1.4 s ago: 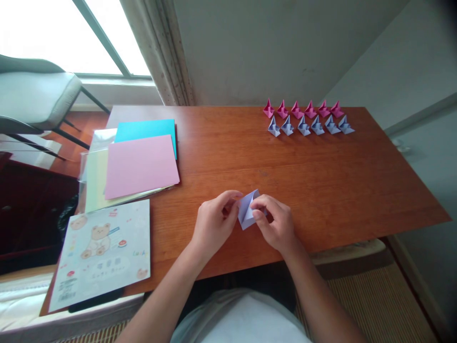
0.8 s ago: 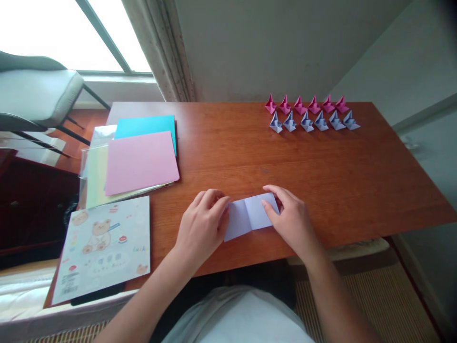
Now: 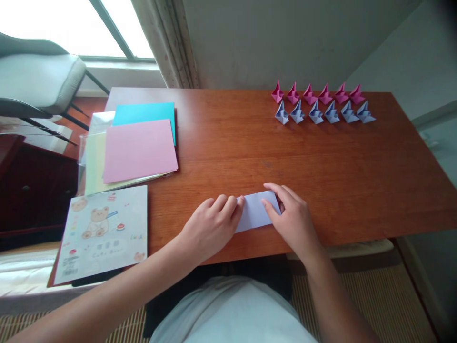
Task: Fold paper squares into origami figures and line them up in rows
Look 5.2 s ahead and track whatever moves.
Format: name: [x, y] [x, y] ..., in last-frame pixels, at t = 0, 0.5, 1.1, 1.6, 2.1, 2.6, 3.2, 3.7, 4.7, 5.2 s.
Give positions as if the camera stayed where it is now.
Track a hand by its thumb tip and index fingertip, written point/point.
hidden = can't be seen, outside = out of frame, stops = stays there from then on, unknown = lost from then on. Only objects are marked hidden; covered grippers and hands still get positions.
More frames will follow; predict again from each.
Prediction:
left hand: [232, 214]/[242, 200] [231, 214]/[243, 200] [232, 214]/[243, 200] [233, 214]/[243, 200] [233, 214]/[242, 199] [233, 214]/[242, 199] [233, 214]/[242, 199] [232, 215]/[243, 199] [236, 230]/[247, 218] [238, 231]/[248, 218]
right hand: [267, 199]/[263, 187] [268, 203]/[265, 195] [271, 221]/[255, 217] [269, 226]/[253, 224] [268, 225]/[256, 221] [267, 226]/[257, 222] stops

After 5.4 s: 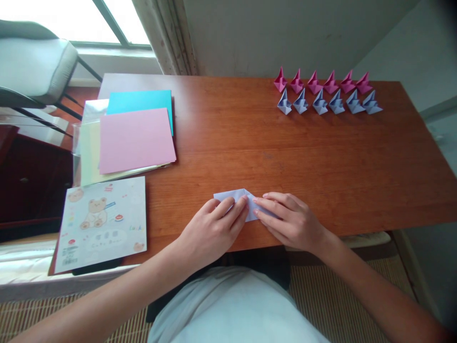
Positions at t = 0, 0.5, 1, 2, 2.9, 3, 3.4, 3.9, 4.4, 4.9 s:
lavender origami paper: [250, 205] [250, 204] [250, 203] [252, 205] [253, 205] [253, 205] [253, 206] [252, 205] [253, 190] [249, 202]
left hand: [238, 222]/[247, 209] [238, 223]/[248, 210] [244, 228]/[250, 210] [243, 229]/[250, 210] [244, 228]/[250, 208] [244, 228]/[250, 209] [245, 228]/[250, 210] [245, 221]/[251, 213] [243, 201]/[244, 207] [236, 200]/[243, 189]
right hand: [265, 220]/[255, 215] [265, 219]/[255, 214] [265, 221]/[254, 213] [246, 187]/[253, 189] [275, 205]/[282, 207] [280, 208]/[287, 211] [281, 208]/[286, 212] [262, 210]/[262, 211] [245, 231]/[240, 216] [266, 190]/[266, 182]

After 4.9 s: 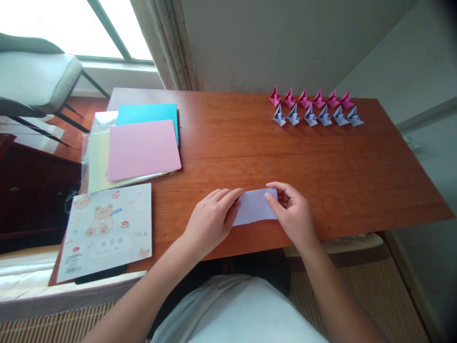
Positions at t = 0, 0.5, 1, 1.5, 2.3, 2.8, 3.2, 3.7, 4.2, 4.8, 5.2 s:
left hand: [238, 204]/[244, 195] [233, 210]/[241, 196] [235, 210]/[241, 195] [234, 210]/[241, 196] [233, 210]/[241, 196] [233, 211]/[241, 196] [233, 210]/[241, 195] [238, 214]/[244, 207] [238, 218]/[245, 206] stops
right hand: [266, 195]/[266, 187] [264, 194]/[262, 181] [263, 213]/[251, 206] [261, 223]/[249, 220] [262, 224]/[250, 222] stops

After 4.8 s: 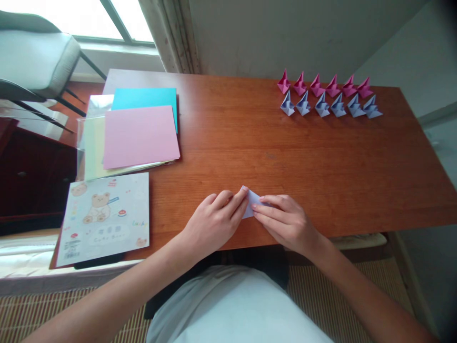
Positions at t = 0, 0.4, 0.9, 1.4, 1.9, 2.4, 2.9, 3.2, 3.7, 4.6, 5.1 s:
left hand: [239, 212]/[246, 200] [238, 212]/[245, 201] [238, 213]/[246, 202] [239, 215]/[244, 207] [239, 215]/[247, 205] [238, 215]/[247, 203] [238, 215]/[247, 205] [238, 215]/[248, 204] [238, 213]/[248, 205] [232, 208]/[244, 196] [247, 213]/[250, 187]
right hand: [262, 219]/[253, 216] [262, 218]/[252, 216] [262, 219]/[252, 216] [262, 218]/[251, 217] [256, 188]/[256, 191] [247, 185]/[255, 186] [281, 206]/[289, 208] [269, 199]/[281, 203] [241, 181]/[252, 182] [260, 205]/[267, 201] [261, 204]/[260, 204]

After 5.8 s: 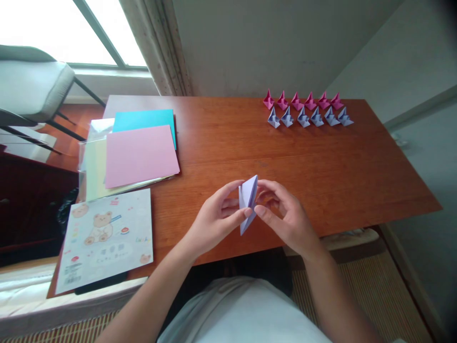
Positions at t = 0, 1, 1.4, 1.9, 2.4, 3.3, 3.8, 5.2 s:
lavender origami paper: [248, 200] [241, 191] [247, 195] [252, 194] [249, 205] [242, 203] [244, 208] [252, 213]
left hand: [252, 210]/[247, 184] [252, 208]/[249, 185] [253, 209]/[250, 186] [255, 214]/[252, 188] [236, 204]/[247, 187] [230, 193]/[240, 182] [246, 205]/[248, 193] [247, 206]/[256, 205]
right hand: [256, 207]/[254, 186] [251, 208]/[247, 193] [261, 206]/[251, 190] [259, 199]/[251, 185] [262, 196]/[253, 185] [262, 205]/[243, 193] [261, 214]/[239, 199] [258, 198]/[257, 199]

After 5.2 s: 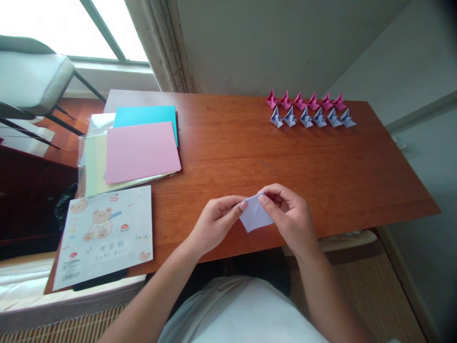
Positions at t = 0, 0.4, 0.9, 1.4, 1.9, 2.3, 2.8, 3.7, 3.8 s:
lavender origami paper: [253, 212] [253, 216] [253, 219] [248, 210] [247, 211] [249, 207] stops
left hand: [249, 205]/[257, 205] [249, 206]/[254, 214] [254, 216]/[249, 219] [248, 204]/[244, 208] [250, 206]/[244, 209] [253, 212]/[246, 212] [252, 211]/[249, 210] [245, 211]/[247, 217] [246, 211]/[249, 216]
right hand: [260, 197]/[258, 198] [259, 197]/[258, 200] [255, 198]/[254, 205] [260, 198]/[256, 208] [257, 200]/[257, 210] [271, 198]/[265, 198] [257, 208]/[254, 205] [257, 198]/[253, 200] [257, 197]/[253, 195]

